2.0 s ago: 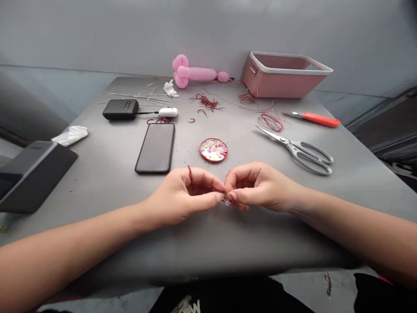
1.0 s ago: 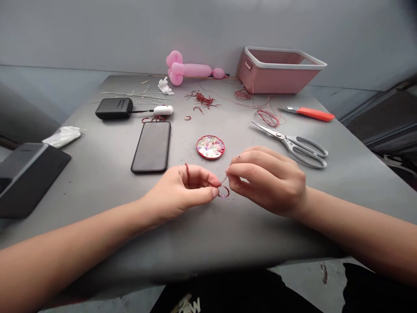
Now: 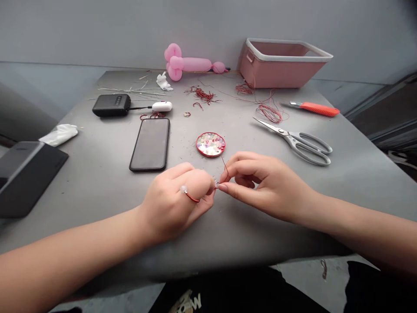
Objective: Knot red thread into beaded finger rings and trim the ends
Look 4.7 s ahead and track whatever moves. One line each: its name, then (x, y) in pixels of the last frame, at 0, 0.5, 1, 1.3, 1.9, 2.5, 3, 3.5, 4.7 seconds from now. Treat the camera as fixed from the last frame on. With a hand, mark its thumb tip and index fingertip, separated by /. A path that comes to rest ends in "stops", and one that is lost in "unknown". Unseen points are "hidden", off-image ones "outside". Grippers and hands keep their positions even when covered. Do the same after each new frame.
left hand: (208, 190)/(210, 199) (211, 186)/(209, 187) (223, 187)/(220, 174) (227, 193)/(219, 185) (219, 189)/(205, 186) (225, 184)/(219, 184) (223, 179)/(213, 187) (216, 186)/(211, 191) (224, 174)/(213, 171)
right hand: (221, 186)/(222, 190) (222, 179)/(220, 186) (229, 178)/(227, 186) (229, 176)/(225, 185) (223, 195)/(225, 190) (226, 182)/(226, 187) (231, 190)/(227, 198) (223, 197)/(223, 191) (227, 179)/(222, 190)

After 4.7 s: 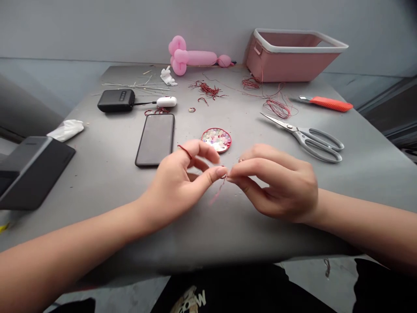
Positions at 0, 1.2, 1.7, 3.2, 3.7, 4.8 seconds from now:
red thread ring with pale purple bead: (224, 177) (217, 172) (225, 180) (232, 193) stops
left hand: (232, 170)/(220, 166) (219, 169)/(217, 175) (223, 177)/(221, 182) (230, 185)/(225, 196) (235, 187)/(229, 197) (230, 183)/(226, 197)
right hand: (235, 175)/(230, 186) (227, 182)/(221, 180) (225, 183)/(230, 184) (232, 191)/(233, 193) (232, 186)/(235, 185) (233, 183)/(235, 191)

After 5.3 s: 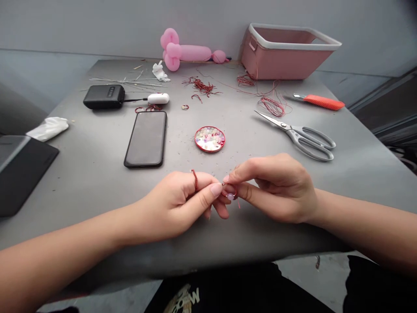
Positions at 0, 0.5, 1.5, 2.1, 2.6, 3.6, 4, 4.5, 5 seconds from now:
red thread ring with pale purple bead: (229, 192) (226, 200) (225, 185) (218, 177) (216, 170) (211, 171) (211, 175) (218, 191) (224, 204)
left hand: (222, 188)/(226, 208) (220, 194)/(210, 216) (216, 187)/(210, 209) (209, 181)/(211, 185) (210, 180)/(219, 177) (218, 179)/(213, 174) (210, 180)/(209, 175) (226, 206)/(205, 184) (227, 223)/(209, 196)
right hand: (229, 187)/(233, 196) (224, 192)/(233, 194) (237, 172)/(235, 181) (217, 180)/(223, 183) (227, 175)/(221, 181) (228, 172)/(229, 179) (225, 187)/(217, 191) (237, 214)/(248, 236) (260, 229)/(257, 251)

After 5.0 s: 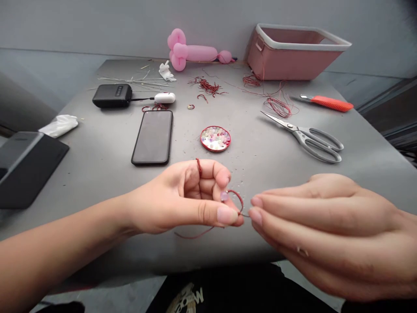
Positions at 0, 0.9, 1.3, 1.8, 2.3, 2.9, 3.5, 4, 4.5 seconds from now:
red thread ring with pale purple bead: (233, 202) (228, 196) (228, 194) (228, 190) (230, 186) (229, 197) (232, 205) (229, 192) (229, 201)
left hand: (236, 220)/(219, 193) (246, 218)/(215, 189) (241, 209)/(225, 189) (220, 194)/(226, 198) (220, 186)/(223, 190) (219, 194)/(219, 202) (221, 197)/(225, 208) (218, 188)/(221, 194) (218, 197)/(219, 205)
right hand: (268, 227)/(266, 248) (240, 198)/(234, 210) (238, 198)/(235, 204) (237, 189)/(239, 201) (231, 184)/(229, 191) (225, 198)/(226, 202) (233, 206)/(235, 208) (228, 196)/(226, 197) (229, 202)/(224, 209)

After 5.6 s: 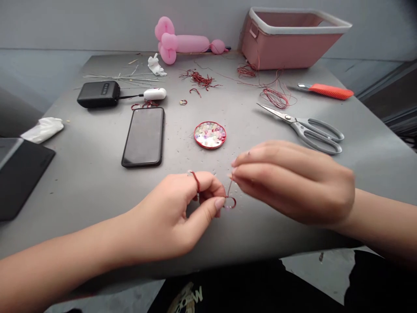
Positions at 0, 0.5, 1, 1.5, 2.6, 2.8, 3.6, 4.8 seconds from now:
red thread ring with pale purple bead: (229, 203) (218, 181) (222, 184) (227, 189) (223, 183) (226, 189) (231, 198) (222, 185)
left hand: (217, 200)/(220, 214) (210, 186)/(206, 197) (215, 190)/(216, 201) (219, 200)/(222, 207) (212, 189)/(214, 197) (214, 196)/(218, 205) (221, 203)/(219, 211) (213, 189)/(215, 195)
right hand: (242, 180)/(240, 189) (222, 181)/(219, 185) (227, 187)/(228, 192) (238, 209)/(245, 221) (254, 199)/(240, 223) (247, 213)/(241, 229) unknown

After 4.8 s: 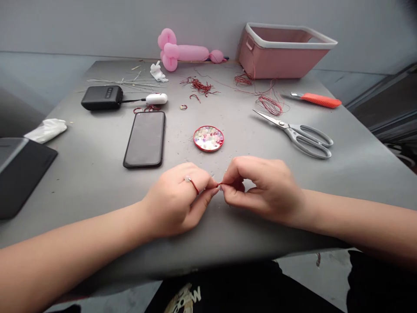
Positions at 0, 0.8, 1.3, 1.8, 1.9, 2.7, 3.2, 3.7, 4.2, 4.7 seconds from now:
red thread ring with pale purple bead: (220, 185) (220, 189) (224, 193) (219, 183) (218, 178) (222, 189) (222, 186) (219, 187) (220, 190) (219, 192)
left hand: (211, 188)/(214, 194) (215, 186)/(212, 197) (215, 190)/(215, 199) (211, 183)/(210, 194) (208, 183)/(208, 193) (214, 195)/(212, 209) (215, 190)/(216, 202) (216, 185)/(215, 193) (214, 187)/(212, 197) (209, 192)/(210, 203)
right hand: (227, 185)/(231, 193) (220, 194)/(222, 192) (221, 192)/(224, 194) (251, 150)/(248, 160) (252, 148)/(253, 161) (227, 198)/(231, 213) (242, 209)/(229, 207) (219, 195)/(223, 191) (220, 192)/(226, 196) (224, 191)/(232, 198)

